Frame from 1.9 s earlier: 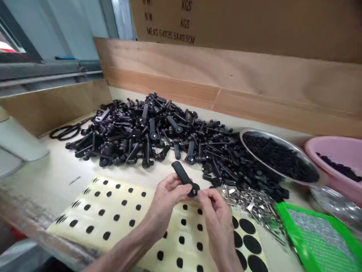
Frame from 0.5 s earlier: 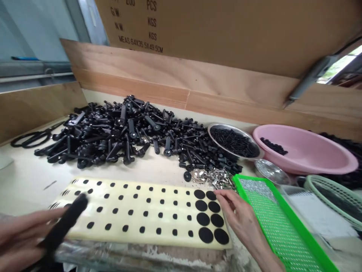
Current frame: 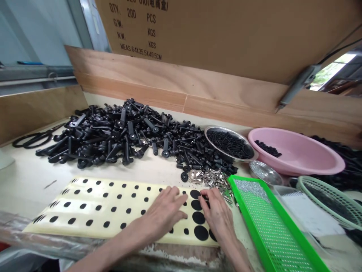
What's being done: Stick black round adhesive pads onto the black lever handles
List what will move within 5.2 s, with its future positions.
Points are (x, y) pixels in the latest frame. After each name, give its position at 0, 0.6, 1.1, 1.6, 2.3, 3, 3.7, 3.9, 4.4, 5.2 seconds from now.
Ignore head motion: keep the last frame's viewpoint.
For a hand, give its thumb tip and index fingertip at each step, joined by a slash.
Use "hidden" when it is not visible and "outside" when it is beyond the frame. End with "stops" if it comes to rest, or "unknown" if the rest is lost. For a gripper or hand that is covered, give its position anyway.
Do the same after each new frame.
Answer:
black lever handle: hidden hidden hidden hidden hidden (170, 163) (159, 167) stops
black round adhesive pad: (195, 194) (194, 193) (194, 194) (176, 179) (166, 175) (170, 172) (174, 170) (168, 173) (164, 176) (165, 176)
left hand: (183, 214)/(187, 200) (194, 202)/(196, 196) (187, 195)/(190, 198) (171, 179)/(172, 185) (131, 162)/(130, 155) (171, 170)/(175, 165) (161, 163)/(165, 167) (162, 164)/(165, 167) (163, 165)/(167, 169) (162, 164)/(169, 168)
right hand: (203, 196)/(201, 195) (201, 194)/(198, 198) (201, 195)/(200, 199) (187, 177)/(189, 167) (172, 178)/(172, 182) (173, 176)/(183, 159) (181, 171)/(180, 178) (174, 173)/(174, 180) (171, 174)/(171, 183) (172, 174)/(172, 183)

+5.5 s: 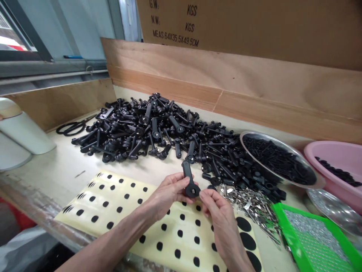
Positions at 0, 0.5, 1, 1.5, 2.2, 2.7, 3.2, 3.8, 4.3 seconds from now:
black lever handle: (189, 179) (190, 180) (191, 180) (191, 181) (184, 192) hidden hidden hidden hidden
black round adhesive pad: (193, 190) (193, 192) (194, 193) (195, 193) (183, 210) hidden hidden hidden hidden
black round adhesive pad: (236, 243) (236, 243) (236, 243) (236, 243) (236, 243) (236, 243) (236, 243) (241, 249) (193, 200)
left hand: (192, 176)/(199, 181) (194, 177)/(200, 181) (198, 185)/(201, 183) (199, 187)/(200, 184) (185, 202)/(186, 189) (155, 262)/(166, 237) (234, 263)/(231, 240) (225, 227)/(223, 221) (188, 193)/(188, 198)
right hand: (201, 190)/(199, 199) (200, 191)/(200, 200) (201, 191)/(200, 200) (209, 197)/(203, 192) (195, 210)/(190, 207) (240, 235)/(241, 242) (240, 241)/(239, 247) (241, 241)/(246, 256) (203, 197)/(202, 200)

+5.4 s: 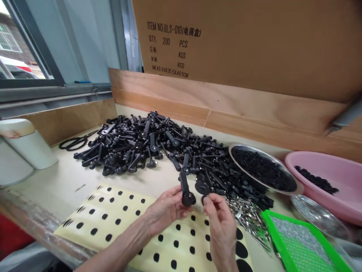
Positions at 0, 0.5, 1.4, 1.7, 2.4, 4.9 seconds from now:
black round adhesive pad: (203, 187) (193, 198) (189, 199) (189, 199) (190, 200) hidden
left hand: (188, 195)/(192, 188) (186, 194)/(188, 187) (186, 194)/(188, 188) (186, 194)/(188, 188) (187, 194)/(190, 188) (150, 247)/(153, 228)
right hand: (205, 200)/(206, 199) (200, 200)/(199, 212) (196, 200)/(196, 210) (196, 201)/(196, 210) (196, 201)/(196, 210) (245, 236)/(242, 234)

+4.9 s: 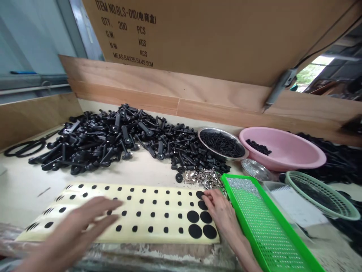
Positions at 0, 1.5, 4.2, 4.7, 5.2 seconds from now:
black lever handle: hidden hidden (138, 148) (165, 193) (152, 172)
black round adhesive pad: (200, 195) (204, 196) (175, 169) (173, 171) (171, 173)
left hand: (121, 219)/(125, 206) (196, 203)/(198, 198) (142, 154)/(145, 143) (165, 184)/(165, 186) (156, 173)/(157, 168)
right hand: (206, 195)/(205, 195) (211, 197)/(209, 200) (174, 171)/(182, 164) (170, 179)/(179, 162) (177, 173)/(177, 178)

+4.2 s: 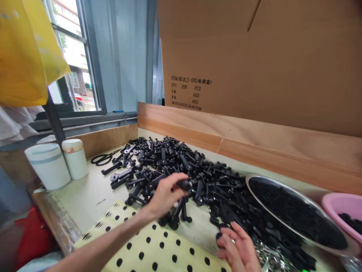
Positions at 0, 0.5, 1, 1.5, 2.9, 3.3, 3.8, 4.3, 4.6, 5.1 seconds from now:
black lever handle: (184, 185) (211, 261) (193, 220) (196, 221) (199, 222) (198, 224) (198, 225) (198, 226) (195, 231) (177, 236)
black round adhesive pad: (224, 228) (221, 230) (218, 231) (205, 236) (207, 239) (206, 240) (205, 241) (204, 240) (201, 246) (183, 257)
left hand: (186, 193)/(190, 182) (211, 247)/(210, 248) (198, 223)/(198, 215) (201, 225)/(204, 220) (207, 238)/(208, 225) (206, 239)/(207, 224) (207, 240)/(206, 227) (204, 231)/(209, 228) (201, 236)/(206, 234) (186, 242)/(188, 239)
right hand: (224, 232)/(232, 222) (216, 240)/(228, 219) (227, 235)/(226, 244) (213, 236)/(212, 248) (213, 238)/(212, 250) (213, 239)/(214, 253) (220, 252)/(213, 241) (211, 235)/(205, 236) (209, 240)/(202, 241) (196, 251)/(186, 248)

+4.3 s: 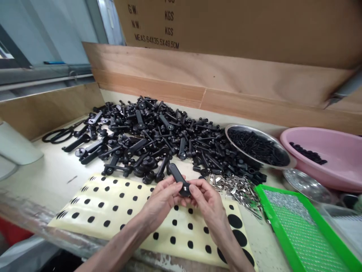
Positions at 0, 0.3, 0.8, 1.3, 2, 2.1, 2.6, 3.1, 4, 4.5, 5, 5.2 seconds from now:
black lever handle: (179, 180) (176, 185) (158, 194) (153, 203) (155, 201) (154, 203) (149, 208) hidden hidden hidden hidden hidden
black round adhesive pad: (185, 190) (182, 196) (165, 209) (159, 218) (161, 215) (161, 214) (156, 224) hidden hidden hidden hidden hidden
black round adhesive pad: (235, 221) (235, 221) (235, 221) (235, 221) (235, 221) (235, 221) (235, 221) (235, 221) (238, 225) (213, 201) (191, 196) (188, 195)
left hand: (185, 183)/(190, 179) (182, 188)/(187, 185) (167, 197)/(169, 193) (161, 206)/(162, 204) (161, 205)/(164, 205) (159, 203)/(163, 206) (146, 215)/(153, 208) (134, 236)/(140, 216) (234, 241)/(231, 227) (209, 199)/(209, 207) (186, 197)/(186, 203) (182, 194)/(184, 204)
right hand: (192, 184)/(187, 185) (189, 189)/(183, 191) (177, 202)/(168, 200) (170, 208)/(165, 209) (169, 205)/(164, 207) (167, 210)/(165, 205) (160, 236)/(164, 211) (244, 224)/(237, 219) (251, 235)/(252, 243) (232, 205)/(230, 189) (199, 198)/(199, 199) (192, 196)/(195, 200)

